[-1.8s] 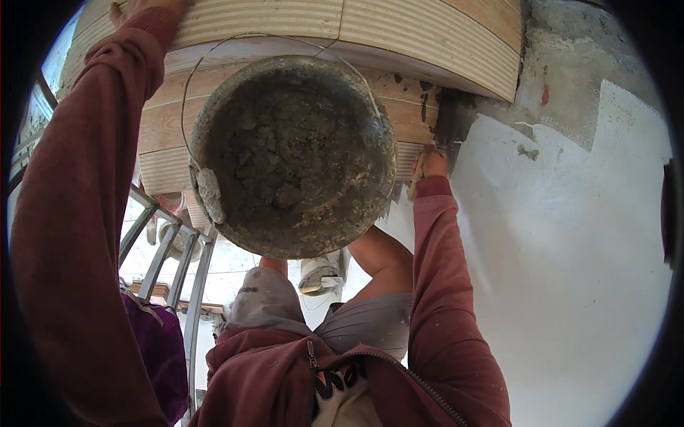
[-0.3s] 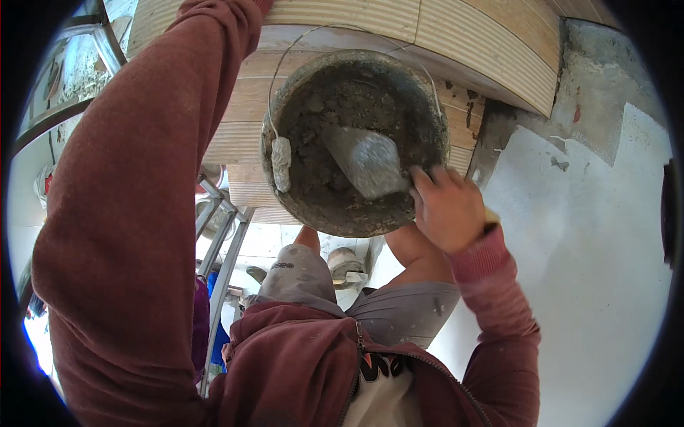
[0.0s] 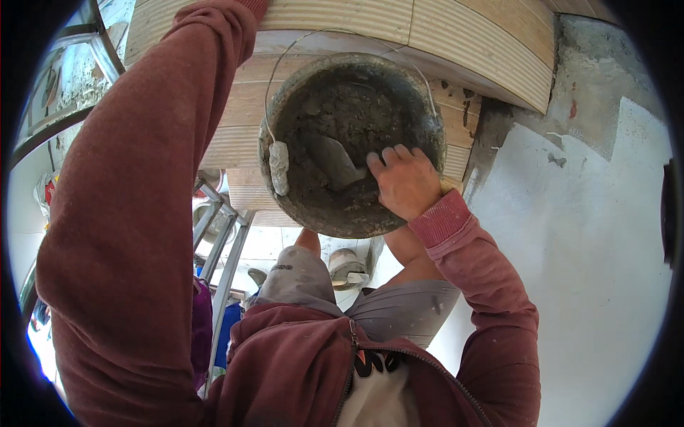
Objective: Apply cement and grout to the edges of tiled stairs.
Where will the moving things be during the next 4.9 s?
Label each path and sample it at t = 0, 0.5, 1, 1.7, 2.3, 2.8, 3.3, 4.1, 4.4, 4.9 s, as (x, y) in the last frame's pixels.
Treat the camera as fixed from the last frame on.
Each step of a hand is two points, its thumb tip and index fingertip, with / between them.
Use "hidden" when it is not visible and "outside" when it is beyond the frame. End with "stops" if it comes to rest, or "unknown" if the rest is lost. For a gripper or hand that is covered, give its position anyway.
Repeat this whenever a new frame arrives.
wooden-handled steel trowel: (347, 171) (355, 196) (394, 191) (374, 217) (478, 187) (510, 162) (530, 167) (519, 161) (513, 167) (514, 164)
right hand: (384, 177)/(381, 167) (396, 203)/(393, 192) (432, 209)/(428, 191) (416, 226)/(405, 209) (462, 211)/(464, 203) (494, 166)/(488, 167) (515, 176)/(506, 172) (499, 171)/(489, 167) (490, 174)/(481, 174) (491, 168)/(482, 167)

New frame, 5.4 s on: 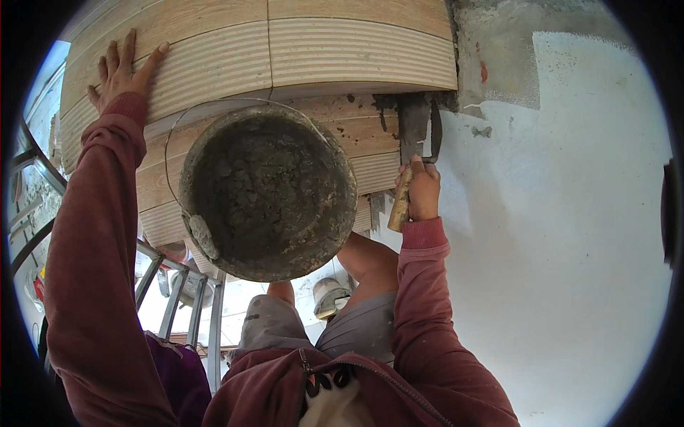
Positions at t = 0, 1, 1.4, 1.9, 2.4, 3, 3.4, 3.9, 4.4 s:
wooden-handled steel trowel: (435, 147) (455, 158) (389, 151) (394, 132) (405, 150) (451, 142) (438, 153) (427, 155) (444, 154)
right hand: (415, 158)/(408, 163) (424, 171)/(422, 173) (377, 171)/(383, 176) (379, 152)/(392, 152) (395, 175)/(405, 169) (443, 156)/(436, 161) (427, 169)/(420, 173) (412, 168)/(410, 173) (422, 166)/(419, 173)

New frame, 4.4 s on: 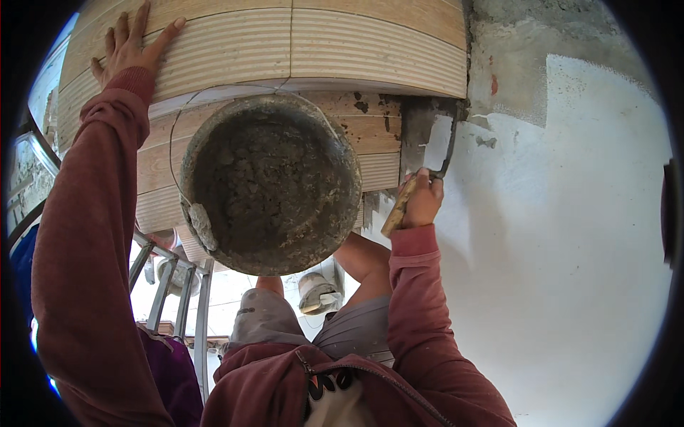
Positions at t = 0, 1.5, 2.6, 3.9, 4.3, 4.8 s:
wooden-handled steel trowel: (448, 160) (430, 144) (466, 163) (414, 138) (450, 150) (468, 169)
right hand: (424, 170)/(422, 176) (420, 154)/(415, 163) (452, 179)/(441, 181) (395, 148)/(393, 153) (431, 165)/(428, 170) (446, 186)/(441, 189)

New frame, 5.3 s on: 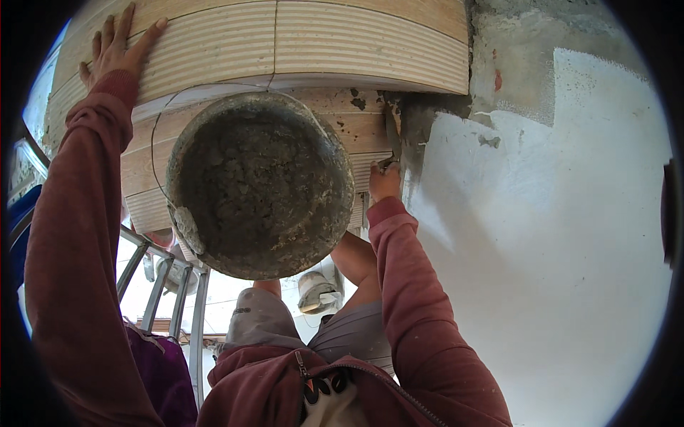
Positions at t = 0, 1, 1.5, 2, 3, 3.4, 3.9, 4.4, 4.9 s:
wooden-handled steel trowel: (393, 145) (412, 135) (443, 147) (404, 145) (465, 159) (451, 162) (417, 150) (420, 141) (466, 155)
right hand: (374, 166)/(386, 167) (394, 145)/(393, 149) (422, 160)/(418, 167) (381, 159)/(390, 164) (441, 178)/(435, 183) (431, 175)/(428, 181) (406, 158)/(401, 167) (402, 150)/(401, 158) (447, 175)/(441, 181)

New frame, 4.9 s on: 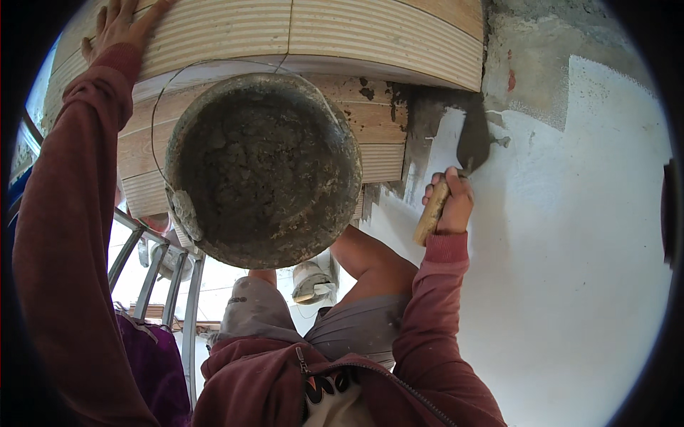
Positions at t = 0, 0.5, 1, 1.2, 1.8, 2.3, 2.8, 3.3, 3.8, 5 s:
wooden-handled steel trowel: (472, 152) (288, 194) (274, 226) (294, 210) (311, 241) (421, 160) (431, 136) (463, 148) (431, 152) (456, 161)
right hand: (452, 170)/(446, 176) (342, 214)/(335, 195) (321, 231)/(311, 214) (337, 221)/(332, 205) (356, 250)/(344, 236) (409, 197)/(413, 187) (418, 149)/(414, 147) (453, 159)/(442, 156) (419, 166)/(414, 165) (432, 170)/(429, 167)

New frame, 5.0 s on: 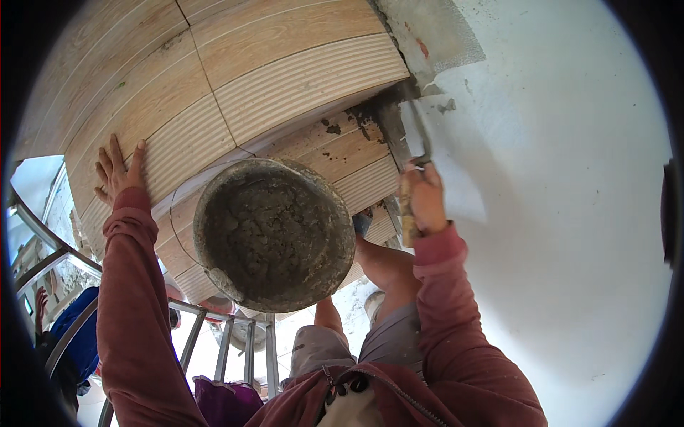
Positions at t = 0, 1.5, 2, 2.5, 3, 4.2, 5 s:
wooden-handled steel trowel: (424, 147) (394, 130) (391, 140) (394, 130) (443, 125) (308, 275) (304, 285)
right hand: (407, 167)/(405, 166) (385, 148)/(387, 149) (381, 159)/(384, 161) (389, 144)/(387, 151) (442, 149)/(438, 154) (334, 262)/(331, 256) (346, 273)/(331, 267)

